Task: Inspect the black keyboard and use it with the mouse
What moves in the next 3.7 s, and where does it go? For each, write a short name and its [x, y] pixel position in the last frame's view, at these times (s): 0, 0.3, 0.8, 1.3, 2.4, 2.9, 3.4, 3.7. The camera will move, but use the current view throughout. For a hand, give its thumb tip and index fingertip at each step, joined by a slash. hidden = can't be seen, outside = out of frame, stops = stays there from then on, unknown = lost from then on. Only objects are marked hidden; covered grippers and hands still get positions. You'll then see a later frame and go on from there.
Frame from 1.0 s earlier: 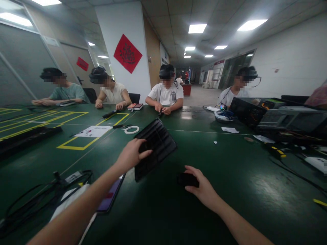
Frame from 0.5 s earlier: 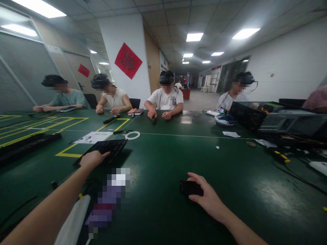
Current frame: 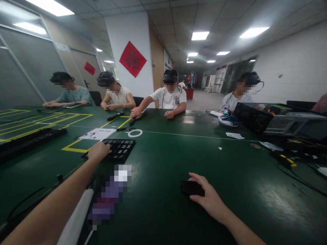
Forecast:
black keyboard: [108, 149] [110, 150] [110, 150] [110, 150] [110, 150] [110, 149] [138, 132] [183, 146]
black computer mouse: [192, 189] [192, 188] [226, 164] [271, 178] [271, 179] [267, 176] [263, 174] [224, 168]
right hand: [194, 197]/[190, 175] [194, 196]/[190, 175] [223, 169]/[226, 154] [266, 173]/[279, 171] [270, 172]/[281, 174] unknown

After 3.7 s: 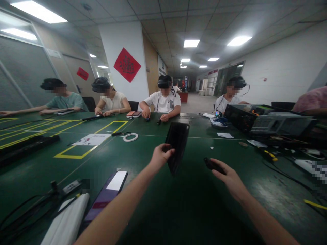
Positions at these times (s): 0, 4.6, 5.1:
black keyboard: [176, 146] [184, 158] [146, 156]
black computer mouse: [214, 165] [198, 183] [196, 182]
left hand: [174, 149]/[171, 146] [176, 160]/[172, 156] unknown
right hand: [213, 170]/[212, 159] [198, 190]/[193, 176] [198, 189]/[193, 176]

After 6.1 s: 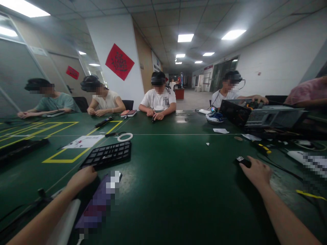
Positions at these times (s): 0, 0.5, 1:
left hand: [93, 176]/[94, 180] [105, 157]/[97, 163] unknown

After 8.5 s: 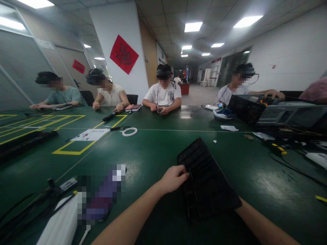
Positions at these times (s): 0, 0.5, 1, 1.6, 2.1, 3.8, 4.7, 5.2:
black keyboard: [207, 180] [204, 182] [193, 176] [195, 178] [195, 178] [91, 165] stops
black computer mouse: hidden hidden hidden hidden hidden [190, 171] [253, 165] [252, 164]
left hand: [188, 175]/[184, 179] [190, 170]/[185, 177] [180, 160]/[181, 163] [182, 163]/[182, 164] [188, 168]/[185, 161] [130, 143]/[126, 144] [174, 171]/[175, 171] [88, 165]/[91, 165]

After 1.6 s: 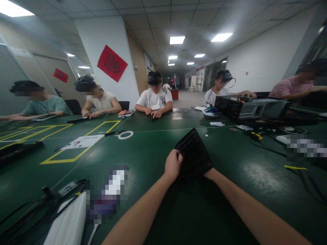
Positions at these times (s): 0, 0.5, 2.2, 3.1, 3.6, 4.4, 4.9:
black keyboard: [193, 157] [193, 156] [101, 157] [101, 157] [101, 157] [101, 157] [104, 158]
black computer mouse: hidden hidden [188, 161] [240, 151] stops
left hand: [180, 155]/[181, 156] [187, 158]/[182, 154] [130, 143]/[125, 145] [174, 163]/[175, 164] [87, 168]/[91, 168] [88, 172]/[82, 177] [78, 164]/[82, 167]
right hand: [194, 152]/[188, 153] [192, 154]/[186, 153] [186, 167]/[183, 157] [239, 152]/[241, 148] stops

